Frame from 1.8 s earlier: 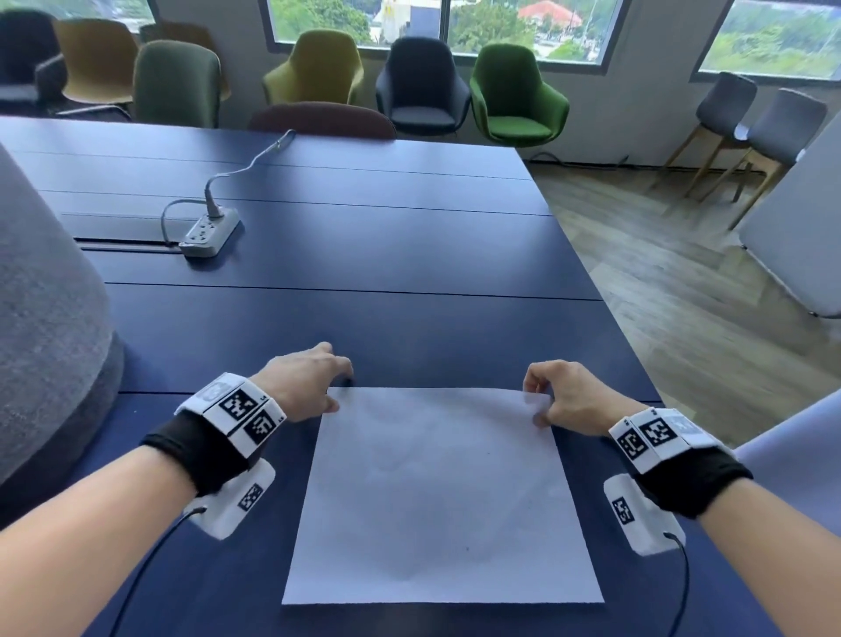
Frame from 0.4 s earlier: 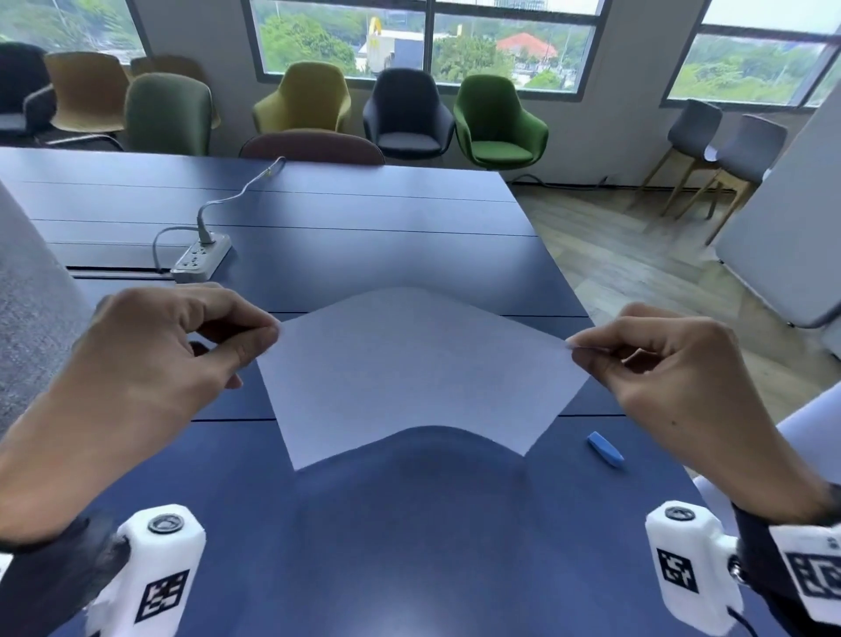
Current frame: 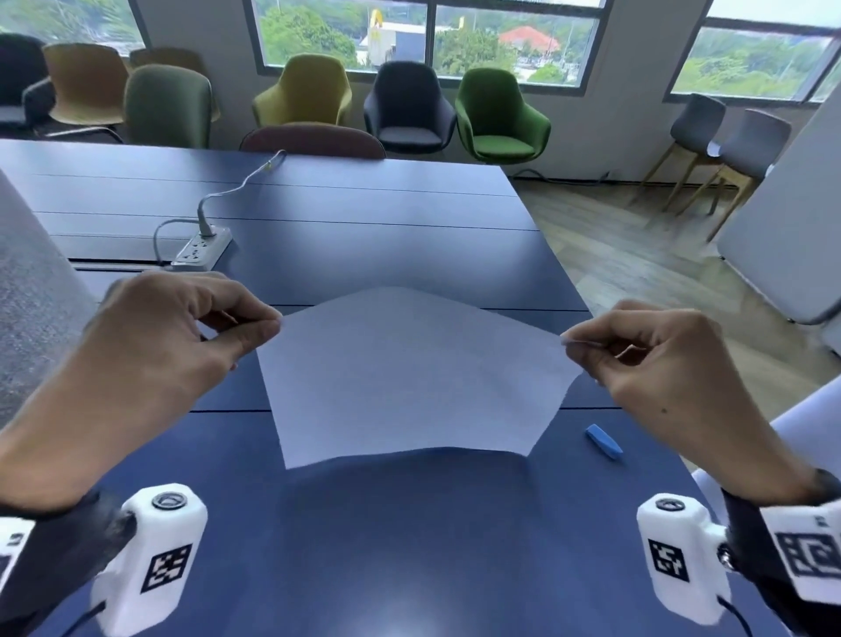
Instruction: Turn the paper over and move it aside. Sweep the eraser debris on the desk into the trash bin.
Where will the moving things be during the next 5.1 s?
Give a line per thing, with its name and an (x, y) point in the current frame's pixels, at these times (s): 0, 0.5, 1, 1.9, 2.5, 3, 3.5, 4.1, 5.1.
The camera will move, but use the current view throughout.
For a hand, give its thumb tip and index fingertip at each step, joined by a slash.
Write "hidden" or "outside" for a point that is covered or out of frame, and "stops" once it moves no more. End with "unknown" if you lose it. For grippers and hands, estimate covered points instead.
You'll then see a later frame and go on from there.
white paper sheet: (414, 374) (438, 326) (482, 324) (487, 343) stops
blue eraser: (603, 441) (602, 441) (585, 365) (550, 352) stops
left hand: (291, 316)/(282, 313) (328, 210)/(326, 215) (413, 235)/(409, 236) (350, 295)/(336, 297) (319, 558)/(257, 553) (351, 500)/(309, 439) (427, 492)/(383, 428) (305, 476)/(250, 433) (351, 474)/(323, 427)
right hand: (568, 352)/(563, 350) (591, 437)/(602, 420) (588, 374)/(594, 368) (546, 370)/(550, 353) (541, 568)/(530, 551) (545, 575)/(535, 560) (570, 587)/(546, 565) (585, 591)/(556, 568) (328, 606)/(366, 537)

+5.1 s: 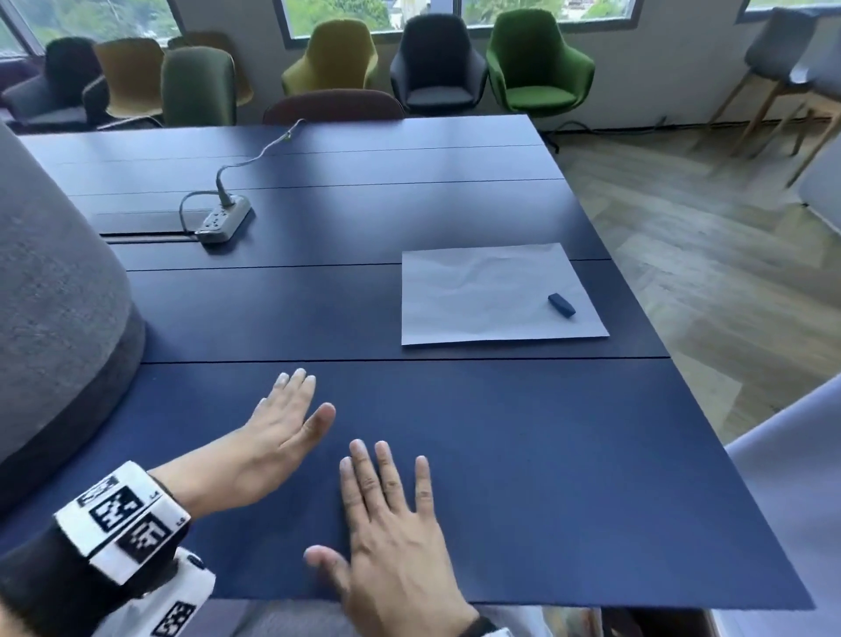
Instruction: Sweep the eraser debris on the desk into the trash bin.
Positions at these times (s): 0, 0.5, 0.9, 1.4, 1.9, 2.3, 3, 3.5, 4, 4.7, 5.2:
left hand: (333, 410)/(318, 372) (236, 491)/(225, 420) (100, 529)/(130, 452) (167, 460)/(130, 437) (477, 484)/(432, 408) (390, 405)/(341, 361) (589, 387)/(564, 348) (522, 379)/(504, 336) (524, 370)/(503, 329) (582, 418)/(541, 355) (618, 443)/(583, 374)
right hand: (317, 529)/(363, 476) (351, 524)/(399, 474) (183, 515)/(247, 433) (424, 499)/(468, 419) (629, 537)/(584, 484) (699, 516)/(682, 461) (519, 555)/(528, 493) (455, 516)/(491, 444) (615, 482)/(657, 436) (500, 506)/(537, 437) (542, 517)/(581, 477)

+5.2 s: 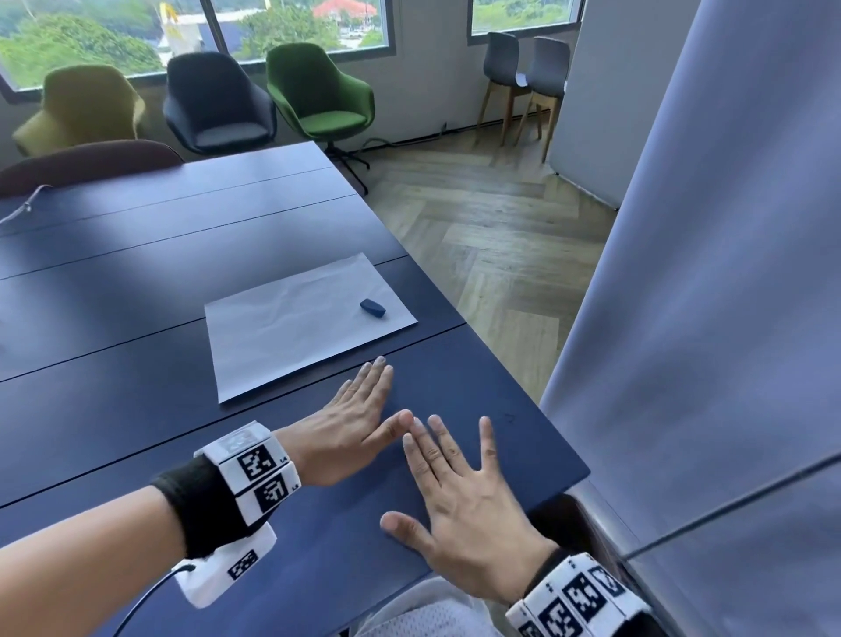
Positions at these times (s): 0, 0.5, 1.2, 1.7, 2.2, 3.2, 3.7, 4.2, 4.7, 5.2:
brown trash bin: (572, 528) (572, 528) (572, 528) (565, 551) (584, 546) (597, 519) (596, 519) (593, 520) (561, 531) (568, 535)
left hand: (415, 416)/(392, 365) (460, 393)/(439, 346) (453, 419)/(477, 347) (448, 427)/(476, 347) (448, 427)/(478, 345) (555, 509)/(543, 410) (524, 458)/(497, 377) (571, 546)/(551, 438) (431, 518)/(378, 433) (588, 474)/(550, 392)
right hand: (391, 510)/(424, 455) (437, 489)/(462, 432) (652, 456)/(670, 411) (582, 570)/(598, 589) (559, 588)/(561, 601) (610, 572)/(610, 602) (608, 580)/(616, 613) (596, 579)/(600, 608) (570, 579)/(578, 616) (579, 589)/(589, 623)

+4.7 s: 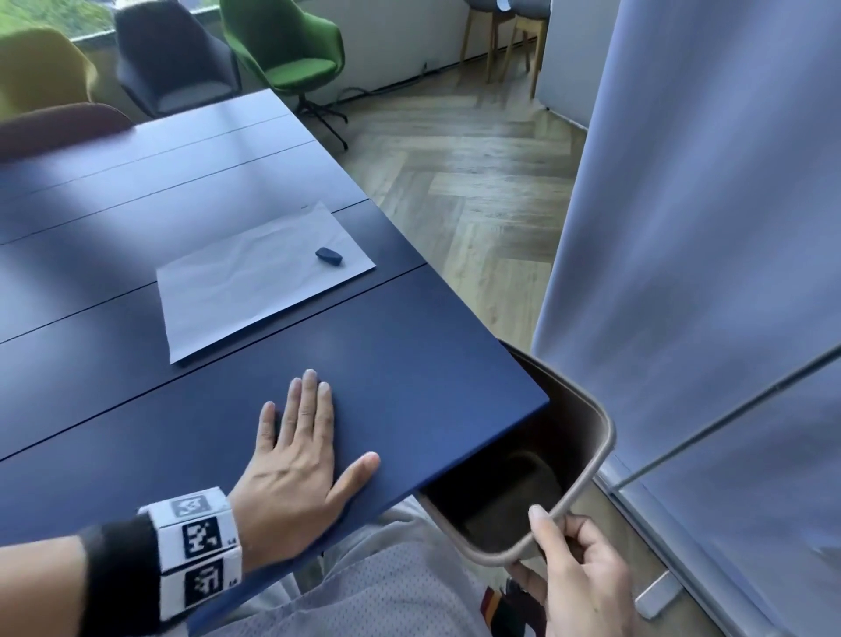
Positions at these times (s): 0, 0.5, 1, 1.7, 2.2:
brown trash bin: (519, 460) (527, 463) (558, 454) (538, 476) (559, 447)
left hand: (367, 454)/(326, 378) (534, 398)/(504, 322) (531, 489)/(541, 396) (600, 420)/(583, 350) (453, 398)/(462, 316)
right hand: (528, 505)/(534, 538) (538, 513)/(547, 544) (545, 506)/(556, 539) (545, 499)/(555, 520) (587, 490)/(584, 482)

